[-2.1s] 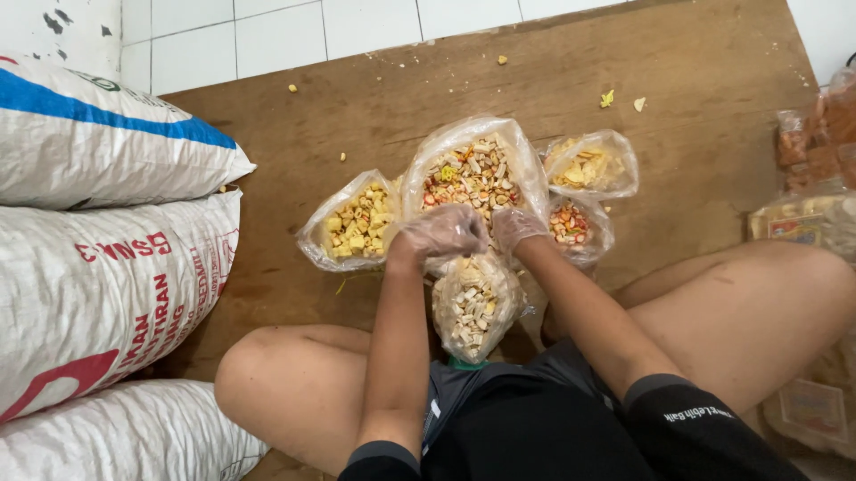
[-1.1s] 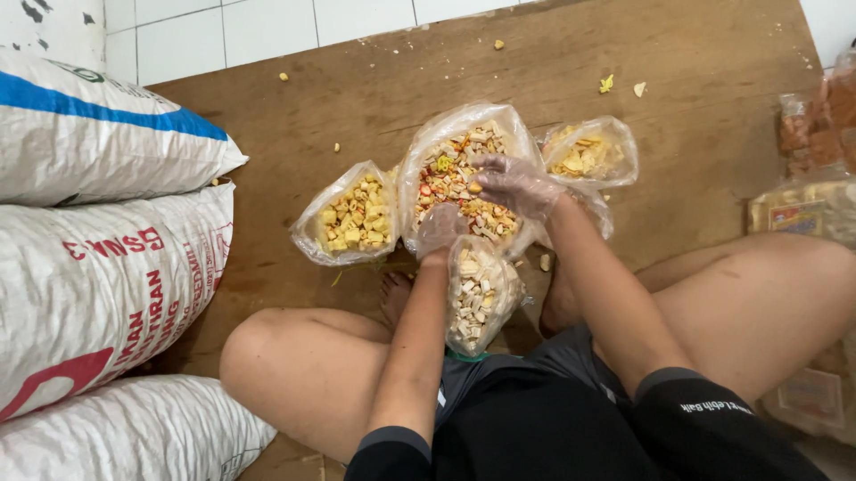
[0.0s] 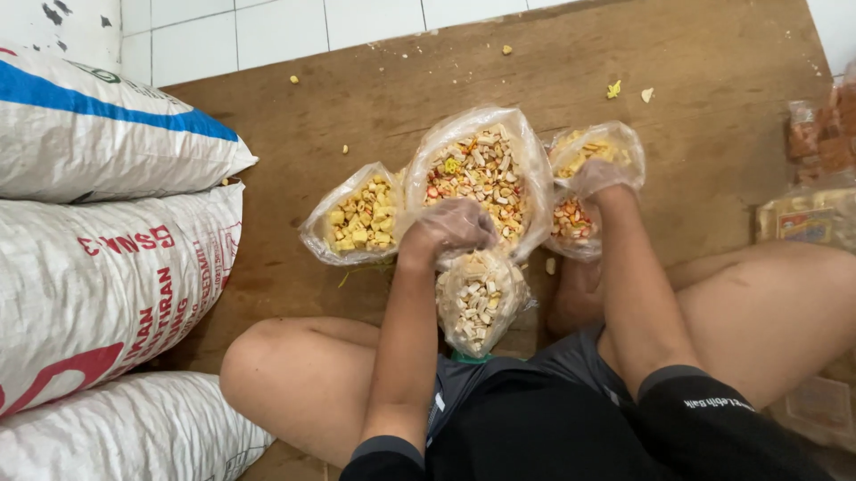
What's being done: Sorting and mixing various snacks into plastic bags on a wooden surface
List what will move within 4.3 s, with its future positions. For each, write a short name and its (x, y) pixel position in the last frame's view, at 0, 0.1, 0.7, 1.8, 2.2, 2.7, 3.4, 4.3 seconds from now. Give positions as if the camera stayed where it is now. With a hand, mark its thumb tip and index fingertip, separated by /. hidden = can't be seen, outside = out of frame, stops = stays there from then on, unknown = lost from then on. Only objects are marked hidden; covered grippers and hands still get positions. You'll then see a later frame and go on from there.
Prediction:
left hand: (490, 245)/(491, 245) (482, 257)/(480, 255) (474, 199)/(469, 209) (457, 213)/(447, 212) (449, 211)/(433, 189) (444, 204)/(445, 200) (441, 215)/(443, 220) (460, 183)/(456, 173)
right hand: (573, 176)/(591, 175) (556, 172)/(565, 174) (492, 213)/(489, 208) (497, 216)/(503, 216) (484, 218)/(481, 209) (459, 217)/(455, 208) (480, 213)/(482, 209) (481, 172)/(489, 157)

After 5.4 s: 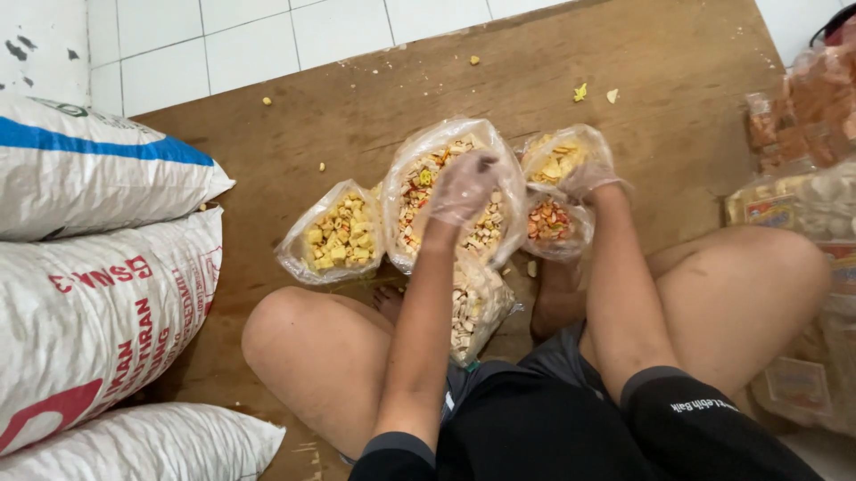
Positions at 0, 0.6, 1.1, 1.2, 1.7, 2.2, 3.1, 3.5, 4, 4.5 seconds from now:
left hand: (501, 180)/(505, 165) (439, 234)/(436, 234) (439, 219)/(434, 210) (439, 214)/(428, 199) (435, 224)/(431, 215) (440, 220)/(441, 220) (441, 215)/(440, 216) (464, 202)/(464, 200) (473, 207)/(470, 201) (474, 211)/(472, 200)
right hand: (557, 184)/(566, 189) (426, 258)/(433, 263) (477, 230)/(488, 222) (480, 232)/(489, 224) (475, 205)/(487, 203) (479, 210)/(486, 211) (544, 185)/(556, 187) (535, 211)/(558, 204) (551, 216)/(554, 210) (562, 176)/(570, 169)

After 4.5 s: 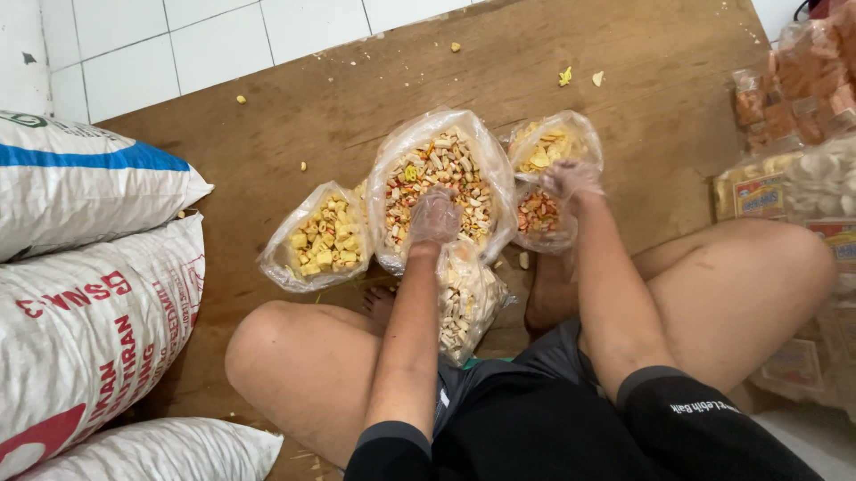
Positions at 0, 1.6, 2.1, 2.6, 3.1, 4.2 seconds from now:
red and white snack piece: hidden hidden hidden (454, 174) (535, 150) hidden
left hand: (460, 209)/(457, 198) (440, 223)/(442, 216) (423, 201)/(418, 192) (422, 189)/(413, 178) (474, 168)/(467, 155) (462, 175)/(460, 176)
right hand: (547, 169)/(555, 161) (456, 193)/(456, 183) (454, 196)/(452, 187) (456, 177)/(452, 163) (538, 143)/(541, 136) (544, 180)/(543, 188)

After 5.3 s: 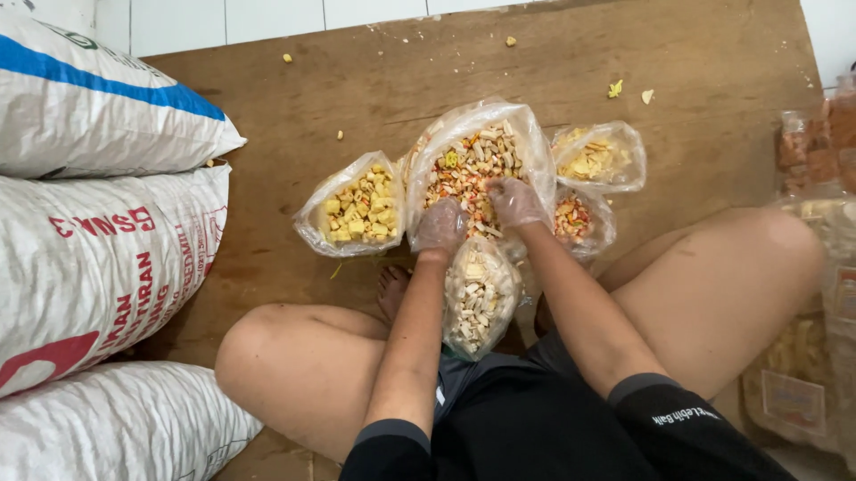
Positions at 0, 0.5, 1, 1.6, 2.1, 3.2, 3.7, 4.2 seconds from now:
pale yellow chips: hidden (487, 185) (507, 167) hidden hidden hidden hidden hidden
left hand: (462, 217)/(456, 221) (460, 215)/(457, 220) (453, 214)/(453, 222) (455, 215)/(454, 225) (452, 224)/(449, 232) (471, 190)/(473, 186) (462, 188)/(467, 184) (464, 146)/(463, 146)
right hand: (488, 198)/(482, 189) (491, 174)/(490, 169) (514, 178)/(502, 146) (606, 165)/(631, 151) (576, 173)/(581, 171) (483, 222)/(488, 217) (476, 214)/(481, 211) (481, 151)/(477, 142)

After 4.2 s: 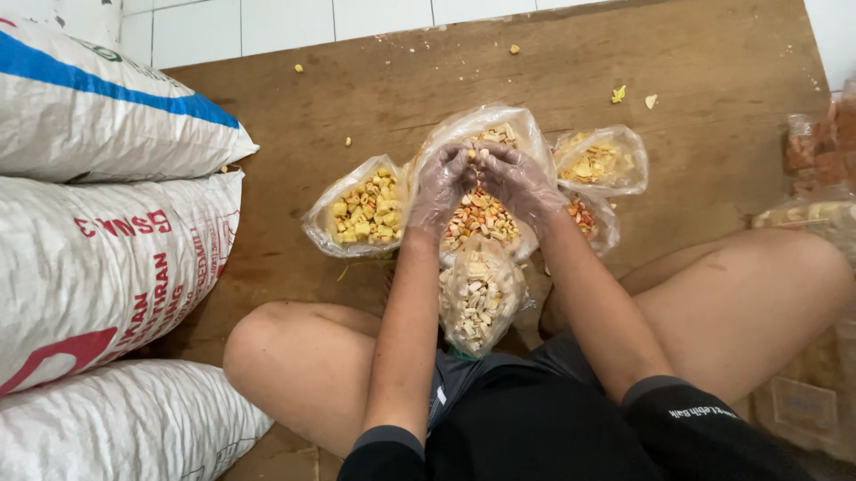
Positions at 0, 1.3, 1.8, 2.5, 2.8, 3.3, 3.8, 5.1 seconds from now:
left hand: (467, 150)/(466, 149) (428, 189)/(422, 197) (461, 218)/(458, 216) (456, 216)/(452, 213) (448, 211)/(455, 211) (454, 210)/(457, 217) (466, 176)/(462, 183) (398, 181)/(383, 187)
right hand: (484, 154)/(480, 146) (529, 182)/(531, 173) (488, 221)/(498, 218) (492, 228)/(509, 210) (492, 171)/(492, 172) (485, 161)/(483, 141) (489, 151)/(488, 140) (526, 137)/(522, 129)

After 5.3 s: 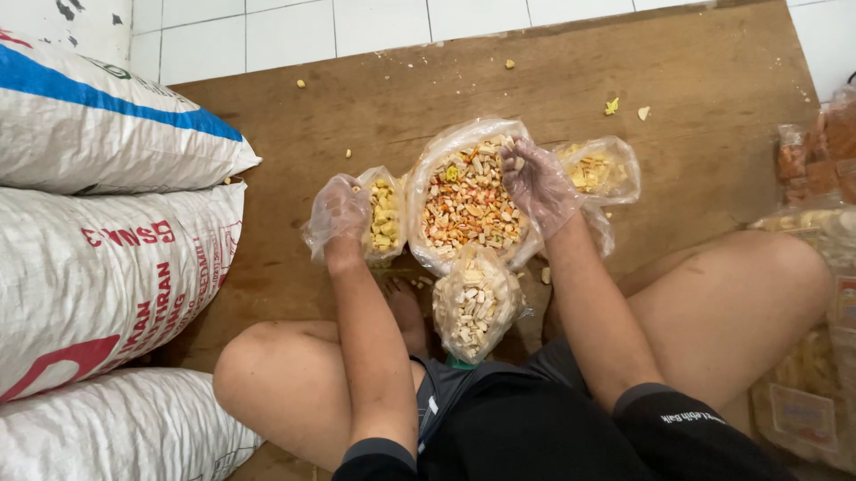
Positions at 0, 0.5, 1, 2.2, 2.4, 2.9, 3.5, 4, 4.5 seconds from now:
left hand: (366, 195)/(363, 194) (417, 172)/(415, 173) (468, 222)/(460, 215) (455, 229)/(450, 227) (455, 227)/(455, 227) (457, 191)/(457, 183) (448, 189)/(445, 182) (467, 186)/(464, 182) (448, 225)/(429, 225)
right hand: (518, 147)/(513, 139) (506, 152)/(503, 141) (445, 242)/(436, 247) (487, 239)/(497, 231) (487, 233)/(497, 229) (493, 188)/(484, 176) (501, 191)/(497, 171) (564, 206)/(576, 199) (593, 171)/(596, 173)

